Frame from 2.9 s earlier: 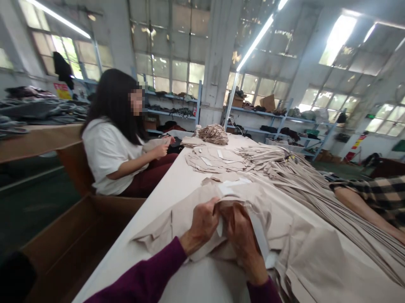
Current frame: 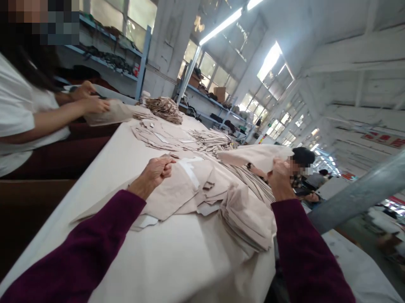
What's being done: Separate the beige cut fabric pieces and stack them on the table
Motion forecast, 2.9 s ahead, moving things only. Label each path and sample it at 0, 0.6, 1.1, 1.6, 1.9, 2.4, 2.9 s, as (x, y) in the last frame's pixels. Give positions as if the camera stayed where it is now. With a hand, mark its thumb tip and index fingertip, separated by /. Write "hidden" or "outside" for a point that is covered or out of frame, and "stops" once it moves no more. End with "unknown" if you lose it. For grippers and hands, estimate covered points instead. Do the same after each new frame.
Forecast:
beige fabric piece with white strip: (253, 157) (257, 211) (254, 206) (256, 210) stops
beige fabric piece with white strip: (179, 186) (179, 186) (179, 186) (179, 186) (191, 171) (214, 162) (221, 158)
left hand: (176, 161)/(176, 162) (191, 182)/(191, 185) (199, 209)/(197, 216) (173, 184)/(176, 187) (176, 185)/(177, 190) (179, 170)/(175, 179) (193, 181)/(192, 175)
right hand: (265, 154)/(263, 153) (261, 221)/(257, 215) (266, 217)/(259, 212) unknown

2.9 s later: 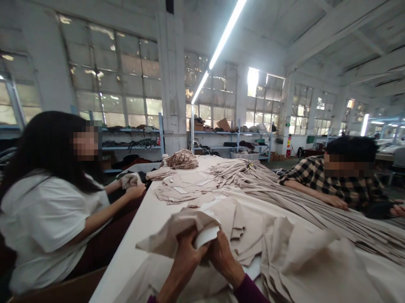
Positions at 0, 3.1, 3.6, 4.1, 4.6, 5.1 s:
beige fabric piece with white strip: (187, 227) (178, 239) (205, 224) (195, 231) (170, 229) (159, 221)
left hand: (204, 241)/(203, 231) (185, 249)/(191, 244) (216, 264)/(216, 257) (193, 249)/(196, 243) (195, 243)/(197, 227) (184, 224)/(185, 227)
right hand: (207, 240)/(202, 231) (190, 252)/(187, 247) unknown

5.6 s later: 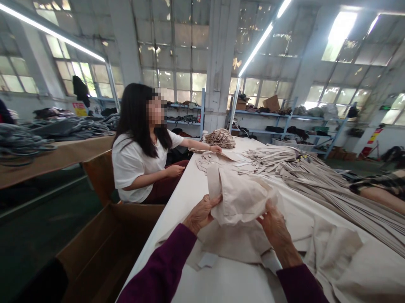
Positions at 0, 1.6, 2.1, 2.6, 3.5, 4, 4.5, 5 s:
beige fabric piece with white strip: (240, 198) (399, 282) (393, 292) outside outside outside (374, 271) (338, 247)

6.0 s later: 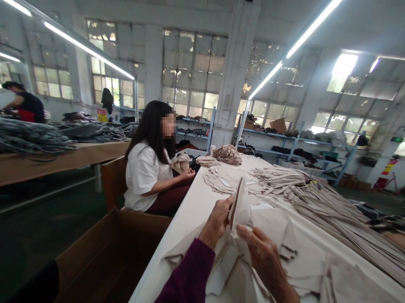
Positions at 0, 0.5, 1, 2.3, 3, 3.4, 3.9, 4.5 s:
beige fabric piece with white strip: (239, 223) (257, 217) (252, 220) (256, 239) (260, 244) (253, 227) (265, 233) (262, 235)
left hand: (238, 198)/(241, 208) (266, 226)/(271, 231) (267, 226)/(264, 225) (245, 228)/(248, 230) (249, 223)/(253, 221) (246, 224)/(250, 223) (277, 253)/(271, 222) (258, 227)/(262, 231)
right hand: (250, 240)/(238, 229) (270, 229)/(269, 216) unknown

